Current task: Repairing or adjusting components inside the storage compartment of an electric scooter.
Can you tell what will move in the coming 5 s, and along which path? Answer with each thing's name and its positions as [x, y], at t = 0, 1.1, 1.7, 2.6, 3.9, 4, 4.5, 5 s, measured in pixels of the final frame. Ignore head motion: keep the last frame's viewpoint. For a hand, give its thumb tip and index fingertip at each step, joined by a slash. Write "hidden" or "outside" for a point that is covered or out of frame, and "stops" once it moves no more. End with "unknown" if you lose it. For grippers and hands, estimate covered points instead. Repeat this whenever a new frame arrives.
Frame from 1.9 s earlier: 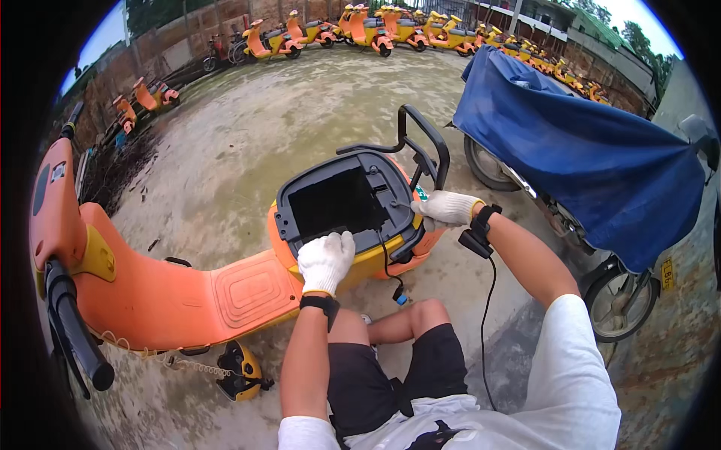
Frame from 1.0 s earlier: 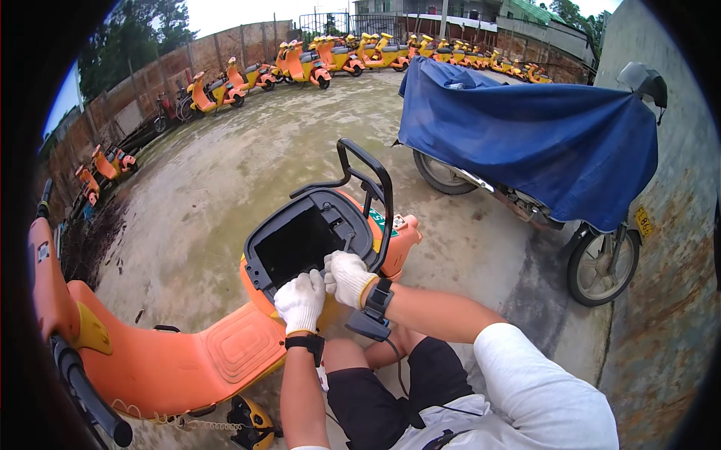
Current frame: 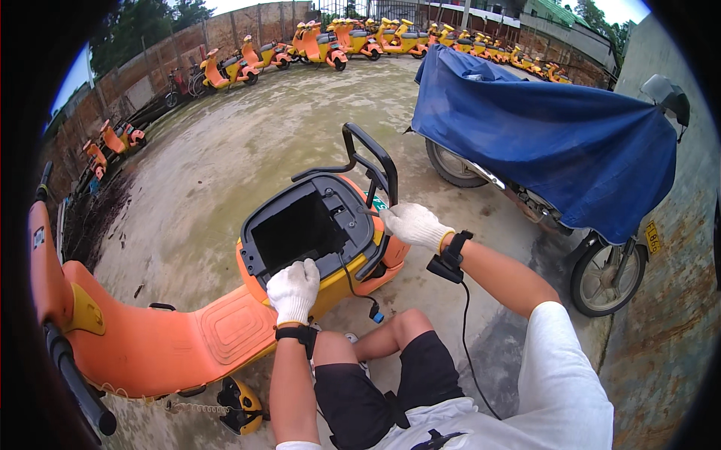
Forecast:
L-shaped metal socket wrench: [374, 214] [355, 238] [337, 234] [367, 222] hidden hidden hidden hidden
left hand: [308, 260]/[302, 276] [311, 258]/[307, 275] [307, 261]/[301, 276] [307, 260]/[301, 276] [319, 252]/[319, 268] stops
right hand: [386, 212]/[394, 228] [359, 249]/[355, 265] [333, 251]/[330, 265] [376, 224]/[391, 241] [387, 219]/[401, 238] [390, 219]/[399, 237] [341, 224]/[341, 229] [347, 220]/[339, 227]

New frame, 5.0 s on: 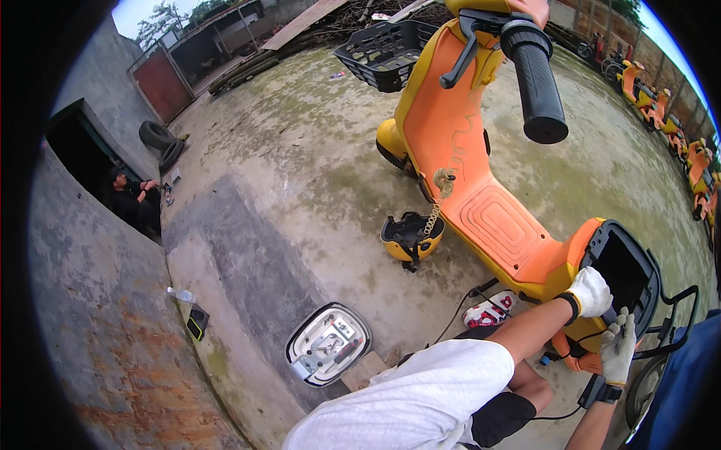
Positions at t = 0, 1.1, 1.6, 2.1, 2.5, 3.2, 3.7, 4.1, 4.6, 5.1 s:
L-shaped metal socket wrench: hidden hidden [635, 334] [630, 331] [629, 331] [611, 322] [625, 310] [622, 314] [631, 328] [632, 328]
left hand: [605, 301]/[594, 303] [605, 299]/[591, 302] [602, 294]/[585, 292] [601, 293]/[584, 291] [600, 293]/[584, 291] [600, 292]/[585, 290] [598, 287]/[582, 283] [596, 290]/[581, 287] [600, 292]/[583, 290] [603, 294]/[587, 292]
right hand: [633, 315]/[626, 310] [636, 363]/[630, 358] [638, 351]/[624, 360] [636, 341]/[624, 358] [631, 341]/[617, 360] [610, 326]/[606, 319] [619, 307]/[614, 302] [618, 331]/[611, 324] [633, 338]/[624, 350] [634, 334]/[622, 366]

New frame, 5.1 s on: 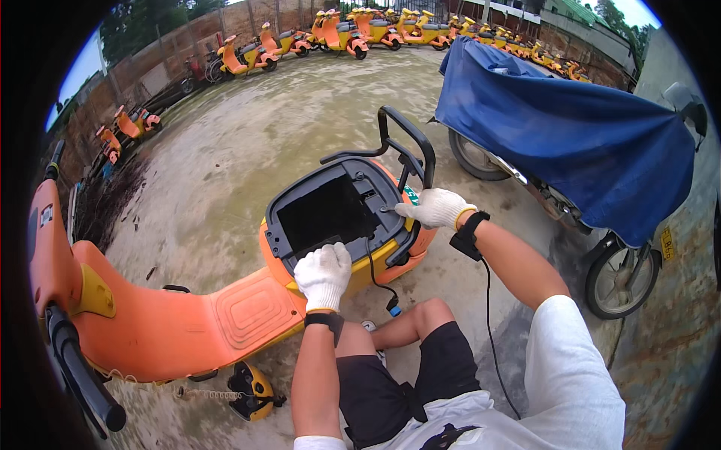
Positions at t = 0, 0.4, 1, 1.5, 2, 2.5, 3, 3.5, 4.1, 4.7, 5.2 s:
right hand: [397, 210]/[429, 225] [407, 213]/[427, 227] [411, 213]/[419, 234] [409, 213]/[428, 226] [409, 219]/[416, 239] [407, 217]/[418, 243] [410, 208]/[435, 223] [408, 209]/[435, 223] [407, 210]/[425, 232] [405, 221]/[416, 237] [404, 216]/[413, 241]

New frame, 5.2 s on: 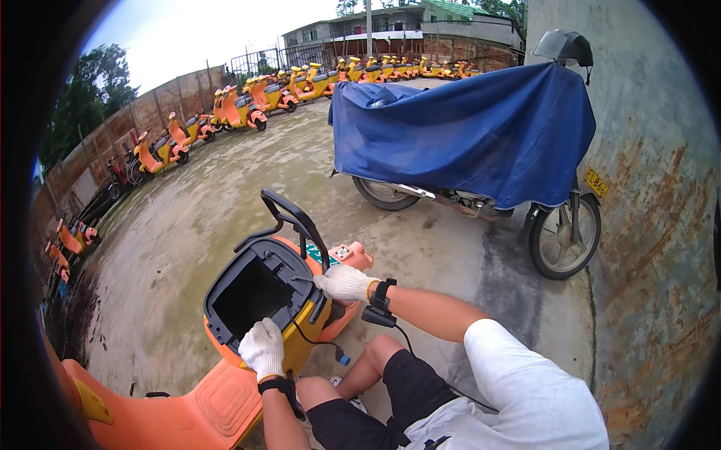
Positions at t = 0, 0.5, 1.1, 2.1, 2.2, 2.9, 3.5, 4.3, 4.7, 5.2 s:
L-shaped metal socket wrench: [304, 279] [309, 273] [309, 274] [308, 279] [307, 279] [305, 279] [307, 281] [303, 283] [290, 270] [276, 256]
right hand: [315, 276]/[332, 294] [323, 261]/[326, 269] [325, 266]/[336, 270] [320, 277]/[335, 293] [320, 277]/[335, 294] [316, 278]/[339, 293] [320, 280]/[331, 296] [320, 289]/[313, 293] [287, 264]/[294, 272] [284, 259]/[285, 265]

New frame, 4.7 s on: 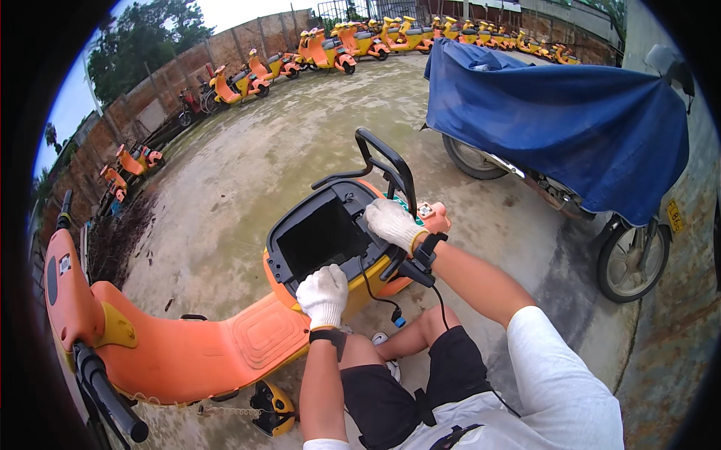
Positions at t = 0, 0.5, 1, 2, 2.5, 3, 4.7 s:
L-shaped metal socket wrench: [370, 218] [357, 200] [349, 203] [347, 187] [345, 190] [344, 191] [351, 188]
right hand: [368, 212]/[372, 220] [363, 205]/[364, 211] [341, 209]/[333, 215] [352, 195]/[356, 191] [350, 197]/[352, 190] [350, 199]/[352, 193] [358, 193]/[357, 185]

